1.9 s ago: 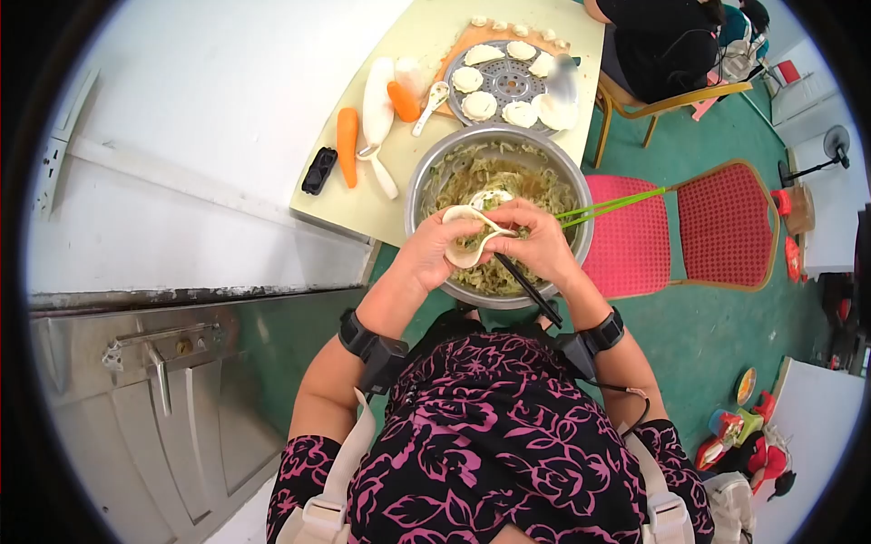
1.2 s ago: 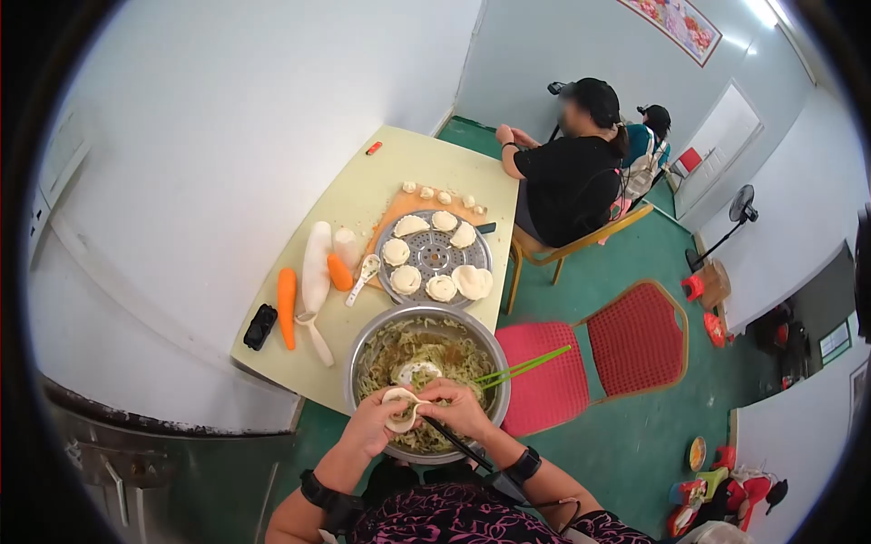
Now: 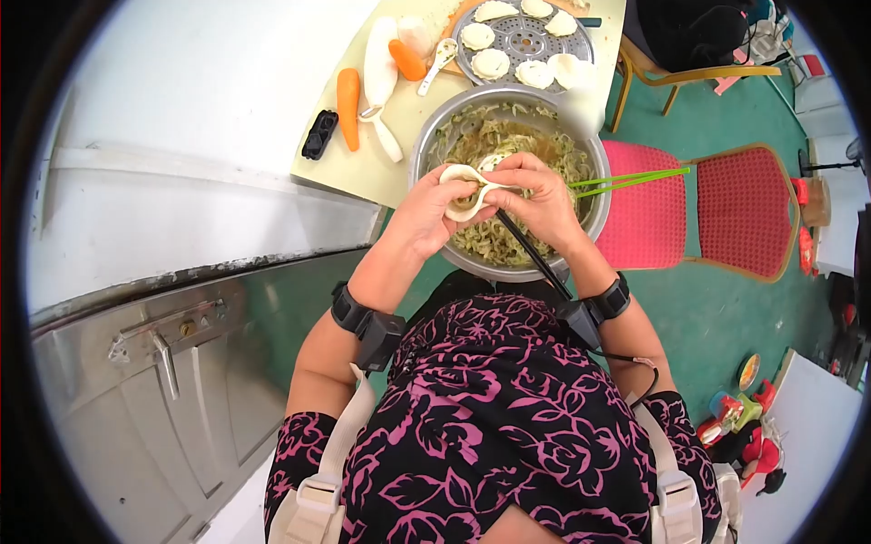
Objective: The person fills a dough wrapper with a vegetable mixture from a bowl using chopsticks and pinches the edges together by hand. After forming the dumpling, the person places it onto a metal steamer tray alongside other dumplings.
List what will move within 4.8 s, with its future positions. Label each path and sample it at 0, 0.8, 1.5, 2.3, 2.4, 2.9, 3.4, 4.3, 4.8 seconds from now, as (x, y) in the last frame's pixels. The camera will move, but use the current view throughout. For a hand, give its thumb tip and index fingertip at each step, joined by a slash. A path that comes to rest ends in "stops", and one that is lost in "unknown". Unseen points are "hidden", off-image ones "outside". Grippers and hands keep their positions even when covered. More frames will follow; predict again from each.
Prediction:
white dough dumpling with vegetable filling: (467, 192) (469, 193) (470, 195) (473, 202) (473, 203) (472, 205) (497, 180) (496, 205) (491, 205)
left hand: (472, 181)/(478, 171) (467, 181)/(480, 173) (469, 183)/(487, 174) (471, 192)/(489, 182) (470, 193)/(489, 182) (474, 194)/(494, 180) (511, 210)/(513, 172) (507, 231)/(498, 205) (508, 228)/(494, 204)
right hand: (490, 199)/(485, 176) (495, 195)/(489, 177) (491, 204)/(487, 183) (494, 209)/(491, 189) (494, 210)/(490, 187) (492, 208)/(488, 193) (514, 171)/(510, 165) (486, 211)/(492, 184) (487, 205)/(492, 189)

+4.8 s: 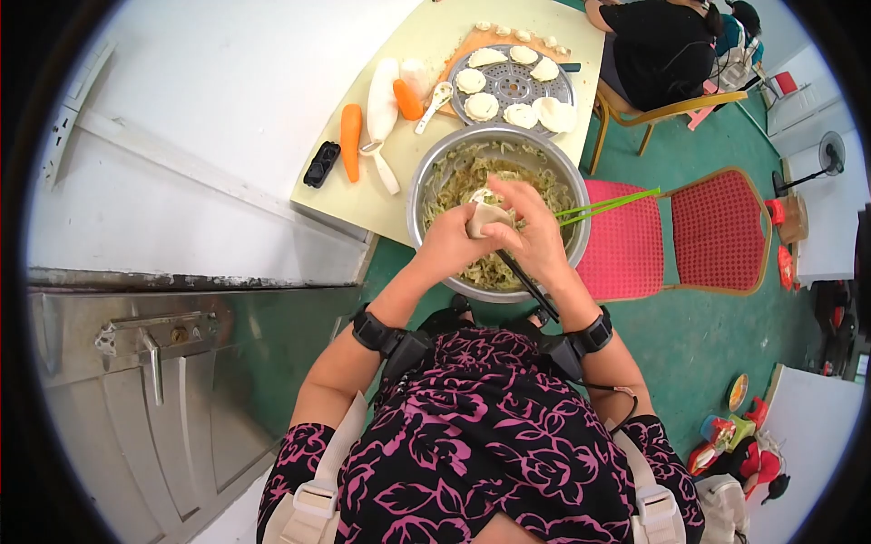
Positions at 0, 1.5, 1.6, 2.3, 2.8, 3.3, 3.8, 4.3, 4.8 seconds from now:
white dough dumpling with vegetable filling: (489, 220) (469, 217) (462, 215) (491, 225) (505, 247) (468, 193) (445, 168) (443, 190) (464, 159)
left hand: (502, 242)/(489, 223) (469, 199)/(473, 198) (454, 194)/(467, 196) (482, 205)/(489, 204) (507, 232)/(506, 225) (459, 182)/(471, 184) (435, 160)/(448, 160) (437, 175)/(450, 179) (460, 154)/(470, 151)
right hand: (487, 217)/(491, 204) (501, 223)/(500, 218) (510, 226)/(509, 218) (504, 211)/(511, 222) (508, 220)/(512, 229) (486, 174)/(482, 194) (479, 162)/(462, 187) (477, 164)/(464, 182) (463, 164)/(470, 157)

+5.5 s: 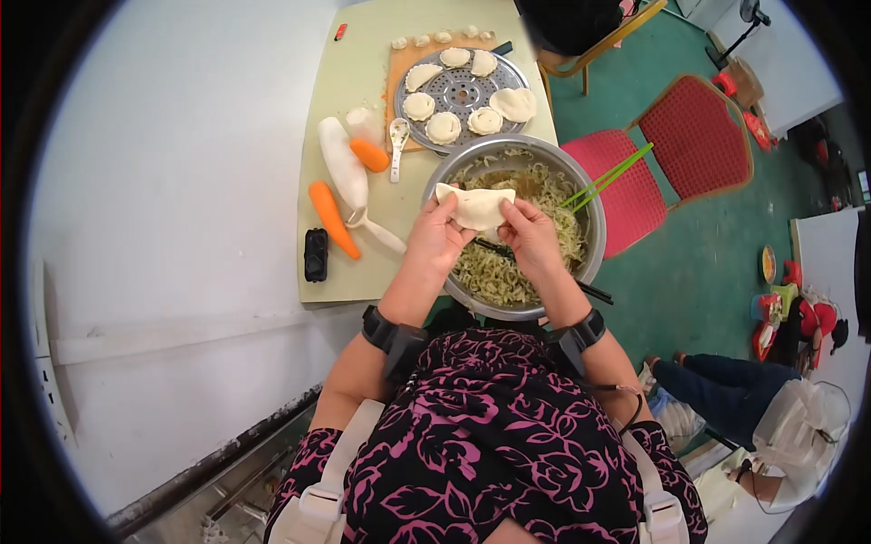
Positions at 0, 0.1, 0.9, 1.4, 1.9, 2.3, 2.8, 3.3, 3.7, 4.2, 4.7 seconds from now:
white dough dumpling with vegetable filling: (476, 208) (480, 205) (482, 235) (489, 246) (482, 233) (477, 210) (480, 222) (485, 229) stops
left hand: (446, 192)/(458, 187) (449, 192)/(462, 186) (481, 214)/(484, 216) (476, 235)/(482, 239) (474, 221)/(478, 191) (483, 216)/(485, 198) (470, 204)/(484, 204) (472, 199)/(489, 204) (465, 201)/(480, 210) (476, 212)/(487, 213) (485, 220)/(487, 210)
right hand: (507, 202)/(500, 197) (513, 197)/(504, 194) (495, 227)/(494, 218) (495, 235)/(497, 220) (496, 221)/(501, 215) (499, 208)/(499, 205) (501, 212)/(498, 224) (500, 200)/(499, 208) (490, 210)/(492, 220) (491, 204)/(489, 215) (490, 198)/(488, 206)

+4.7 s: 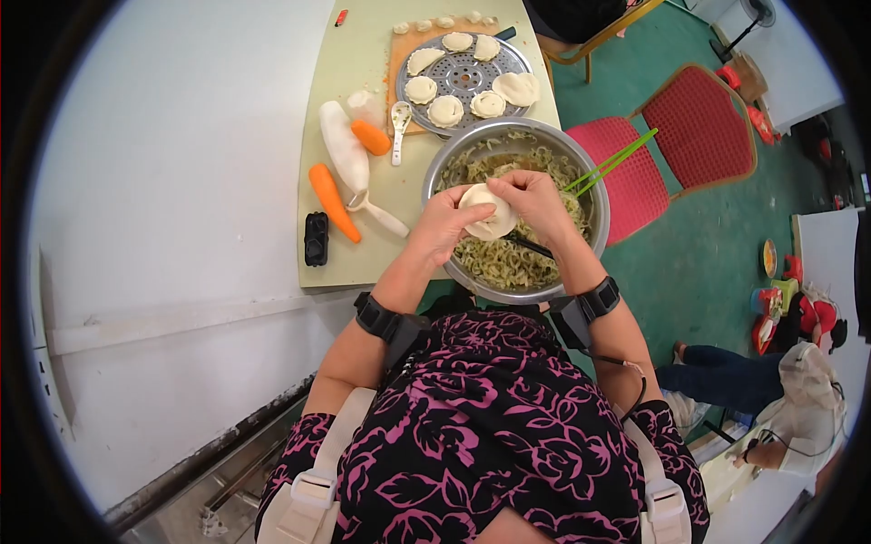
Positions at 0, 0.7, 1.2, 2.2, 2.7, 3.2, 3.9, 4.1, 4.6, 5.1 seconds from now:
white dough dumpling with vegetable filling: (487, 212) (488, 196) (487, 201) (473, 213) (477, 211) (476, 213) (477, 208) (475, 207) (478, 194) (482, 198)
left hand: (489, 200)/(491, 191) (475, 188)/(483, 188) (476, 193)/(484, 188) (469, 197)/(479, 192) (471, 199)/(483, 193) (477, 202)/(483, 193) (478, 193)/(488, 188) (475, 192)/(483, 186) (473, 181)/(482, 174) (478, 190)/(483, 176)
right hand: (494, 178)/(492, 187) (497, 190)/(494, 200) (492, 191)/(490, 197) (500, 201)/(498, 219) (506, 202)/(505, 223) (498, 205)/(499, 222) (498, 200)/(504, 213) (498, 200)/(501, 217) (506, 200)/(509, 217) (507, 195)/(507, 219)

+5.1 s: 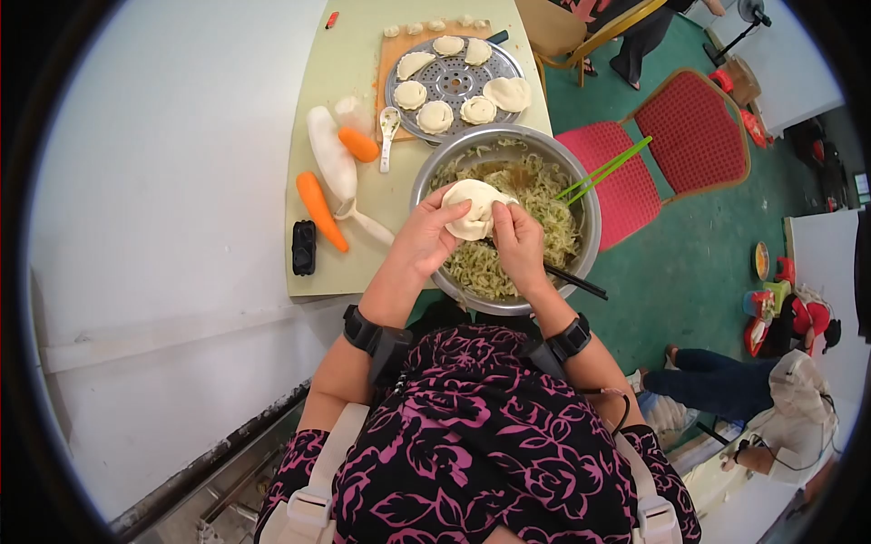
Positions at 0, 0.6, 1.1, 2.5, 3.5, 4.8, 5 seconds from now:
right hand: (496, 207)/(496, 231) (494, 216)/(503, 233) (503, 222)/(501, 245) (491, 224)/(493, 248) (500, 229)/(496, 244) (493, 221)/(495, 239) (495, 226)/(489, 247)

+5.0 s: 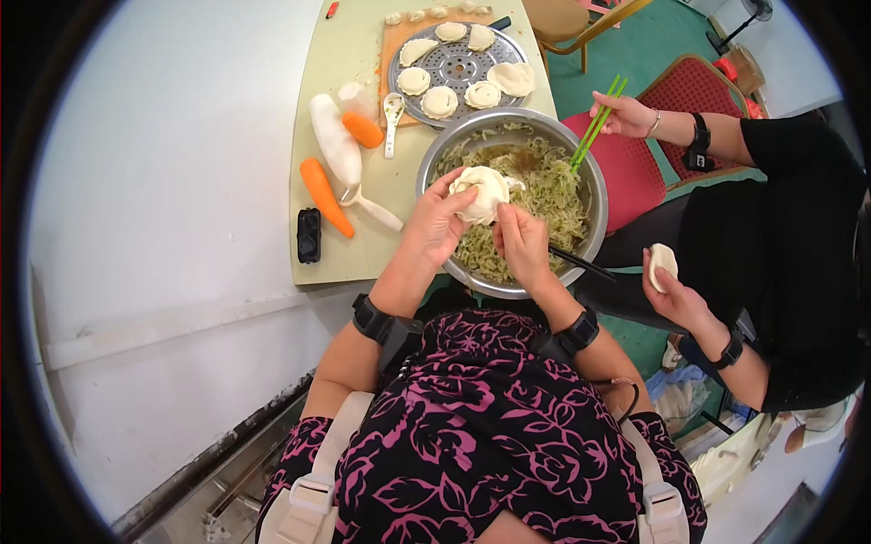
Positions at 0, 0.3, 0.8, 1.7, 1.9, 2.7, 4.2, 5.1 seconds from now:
white dough dumpling with vegetable filling: (479, 194) (479, 203) (478, 199) (481, 202) (480, 201) (486, 201) (490, 216) (487, 208)
left hand: (472, 187)/(472, 169) (473, 193)/(477, 178) (473, 193)/(474, 175) (473, 191)/(472, 171) (468, 187)/(466, 169) (478, 195)/(481, 172) (490, 208)/(494, 179) (473, 195)/(483, 187)
right hand: (503, 207)/(497, 228) (508, 206)/(509, 223) (501, 204)/(507, 222) (501, 212)/(504, 227) (507, 219)/(506, 237) (516, 213)/(513, 235) (514, 217)/(521, 230) (490, 215)/(488, 202)

